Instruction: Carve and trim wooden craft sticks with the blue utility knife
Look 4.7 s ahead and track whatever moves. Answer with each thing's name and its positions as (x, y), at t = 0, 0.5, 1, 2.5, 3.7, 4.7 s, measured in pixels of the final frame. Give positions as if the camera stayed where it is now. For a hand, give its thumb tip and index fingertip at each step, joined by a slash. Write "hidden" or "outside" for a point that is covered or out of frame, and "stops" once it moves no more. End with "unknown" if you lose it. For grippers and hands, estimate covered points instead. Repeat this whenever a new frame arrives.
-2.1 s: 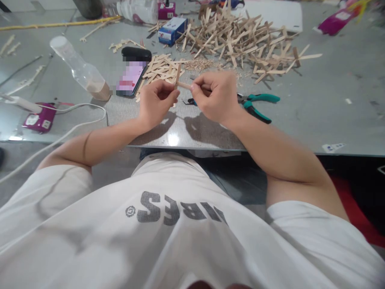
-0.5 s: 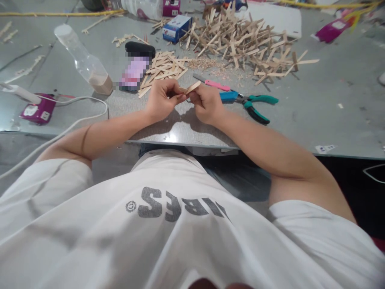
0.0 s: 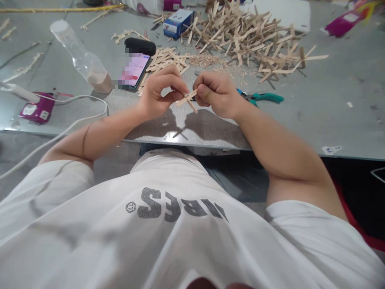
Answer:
blue utility knife: (239, 93) (239, 93) (239, 93) (239, 93) (217, 73) (221, 83)
craft stick with thin cross peg: (191, 104) (185, 109) (186, 110) (198, 68) (187, 59) (192, 68)
flat wooden craft stick: (186, 99) (178, 106) (175, 109) (182, 85) (181, 80) (187, 86)
left hand: (190, 95)/(181, 96) (192, 98)/(177, 103) (188, 97)/(179, 99) (195, 89)/(181, 97) (192, 79)/(175, 92) (191, 84)/(177, 98)
right hand: (197, 88)/(199, 97) (177, 96)/(190, 104) (175, 99)/(186, 106) (190, 86)/(190, 93) (207, 80)/(206, 80) (192, 89)/(202, 94)

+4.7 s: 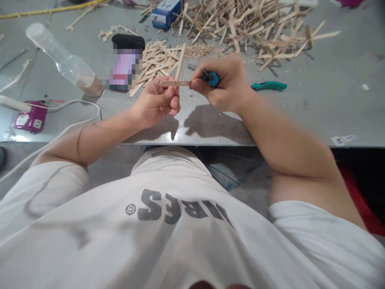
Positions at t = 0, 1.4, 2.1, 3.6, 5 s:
blue utility knife: (212, 78) (200, 97) (198, 101) (197, 103) (196, 105)
craft stick with thin cross peg: (180, 63) (189, 73) (185, 78) (185, 83) (187, 88)
left hand: (180, 81)/(168, 97) (182, 91)/(176, 97) (182, 96)/(175, 102) (188, 99)/(171, 102) (191, 104)/(172, 104)
right hand: (180, 87)/(195, 91) (180, 106)/(179, 97) (181, 108)/(178, 103) (180, 110)/(179, 106) (182, 113)/(180, 109)

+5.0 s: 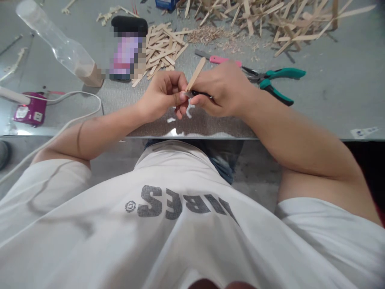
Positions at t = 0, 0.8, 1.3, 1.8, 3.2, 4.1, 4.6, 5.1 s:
craft stick with thin cross peg: (196, 75) (196, 79) (197, 78) (197, 79) (196, 77) (197, 81) (200, 83) (197, 76)
left hand: (200, 93)/(178, 94) (200, 98)/(178, 97) (195, 98)/(180, 99) (194, 95)/(178, 98) (192, 97)/(177, 97) (196, 102)/(179, 100) (207, 97)/(181, 101) (205, 98)/(179, 99)
right hand: (189, 103)/(186, 99) (186, 107)/(187, 103) (193, 110)/(192, 105) unknown

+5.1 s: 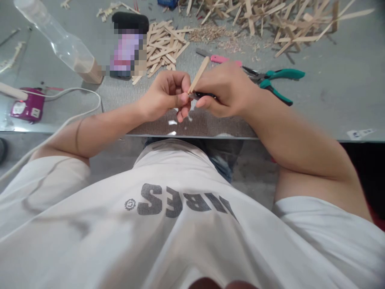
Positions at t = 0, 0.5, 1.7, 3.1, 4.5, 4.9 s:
craft stick with thin cross peg: (199, 75) (196, 77) (198, 70) (180, 45) (171, 28) (176, 28)
left hand: (206, 97)/(180, 97) (205, 95)/(179, 98) (206, 91)/(181, 94) (175, 65)/(175, 71) (172, 52)/(170, 61) (177, 53)/(168, 58)

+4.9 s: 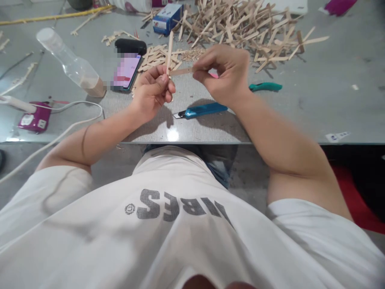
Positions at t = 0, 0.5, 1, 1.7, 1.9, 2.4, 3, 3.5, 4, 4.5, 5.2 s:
blue utility knife: (202, 110) (202, 110) (202, 110) (202, 110) (202, 110) (202, 110) (202, 110) (202, 110) (202, 110) (202, 110) (240, 60)
craft stick with thin cross peg: (170, 53) (171, 56) (170, 63) (174, 70) (174, 70) (180, 77) (180, 77) (180, 78) (188, 65) (188, 83) (194, 80)
flat wooden craft stick: (183, 71) (184, 71) (183, 77) (184, 84) (184, 84) (172, 91) (171, 90) (171, 92) (166, 70) (173, 89) (177, 102)
left hand: (171, 72)/(164, 76) (173, 76)/(167, 81) (178, 83)/(166, 88) (178, 87)/(168, 90) (178, 88)/(170, 91) (182, 98)/(175, 95) (181, 97)/(177, 99) (183, 98)/(178, 100) (165, 71)/(157, 76) (167, 95)/(167, 91) (162, 106)/(162, 107)
right hand: (183, 77)/(196, 78) (187, 74)/(195, 74) (183, 83)/(193, 83) (179, 92)/(190, 87) (178, 92)/(189, 90) (172, 95)/(183, 94) (169, 99)/(181, 93) (170, 100)/(183, 95) (186, 74)/(197, 72) (192, 78)/(195, 79) (215, 70)/(224, 61)

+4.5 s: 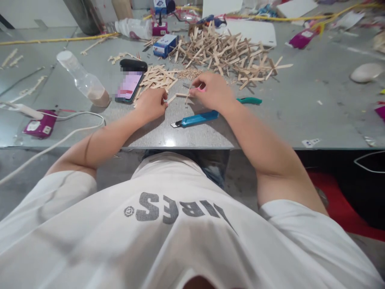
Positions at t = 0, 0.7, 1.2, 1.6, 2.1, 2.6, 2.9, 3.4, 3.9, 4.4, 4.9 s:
blue utility knife: (197, 120) (224, 79) (233, 63) (235, 58) (229, 63) (232, 61) (235, 60) (222, 79) (239, 60) (253, 23) (214, 120)
flat wooden craft stick: (170, 100) (175, 112) (179, 109) (202, 108) (216, 124) (192, 124) (176, 135) (180, 133) (180, 134) (182, 136) (185, 137)
left hand: (165, 106)/(165, 102) (161, 115)/(160, 116) (169, 110)/(169, 113) (191, 110)/(189, 115) (202, 120)/(202, 125) (178, 121)/(183, 122) (165, 134)/(165, 137) (167, 137)/(169, 140) (167, 138)/(170, 141) (170, 141)/(172, 144) (179, 147)/(178, 142)
right hand: (187, 92)/(190, 93) (206, 86)/(214, 79) (215, 72)/(225, 62) (210, 71)/(225, 58) (210, 74)/(221, 62) unknown

